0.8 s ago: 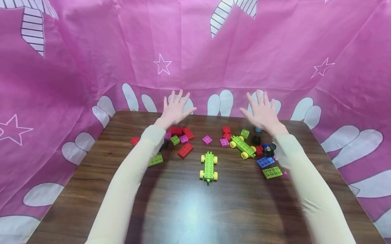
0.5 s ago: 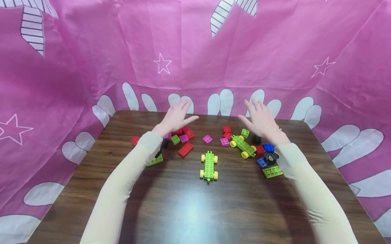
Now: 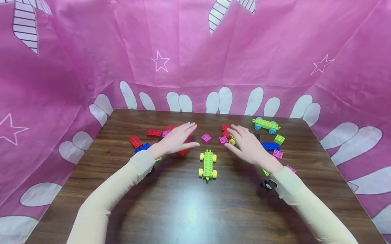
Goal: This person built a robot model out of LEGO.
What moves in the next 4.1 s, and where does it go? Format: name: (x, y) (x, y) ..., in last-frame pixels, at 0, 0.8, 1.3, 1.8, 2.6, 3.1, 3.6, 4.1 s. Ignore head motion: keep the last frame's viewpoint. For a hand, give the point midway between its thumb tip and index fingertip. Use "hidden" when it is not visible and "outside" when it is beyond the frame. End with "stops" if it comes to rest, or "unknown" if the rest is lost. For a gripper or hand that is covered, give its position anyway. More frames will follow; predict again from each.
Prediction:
left hand: (201, 135) (207, 164) (212, 166) (214, 166) (213, 164) (209, 138) stops
right hand: (231, 137) (217, 175) (222, 177) (225, 177) (225, 178) (225, 177) (223, 167) (223, 167)

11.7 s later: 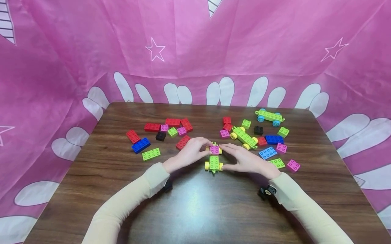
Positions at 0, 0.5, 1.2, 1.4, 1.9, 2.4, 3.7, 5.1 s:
lime green 2x4 plate: hidden hidden hidden (153, 152) (153, 152) (155, 151) (160, 154) (160, 154)
left hand: (216, 150) (215, 149) (176, 147) (168, 149) (161, 152) (161, 152) (165, 153) (162, 155)

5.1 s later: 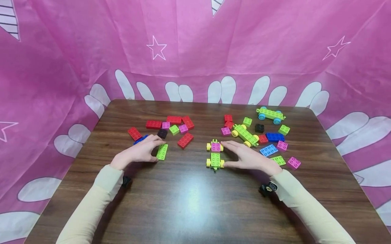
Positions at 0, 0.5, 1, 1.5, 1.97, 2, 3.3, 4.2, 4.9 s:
lime green 2x4 plate: (162, 152) (168, 150) (182, 147) (197, 147) (203, 147) (203, 147) (213, 149) (216, 151) (217, 150)
left hand: (165, 152) (170, 151) (185, 149) (200, 148) (206, 149) (207, 149) (216, 150) (220, 153) (220, 152)

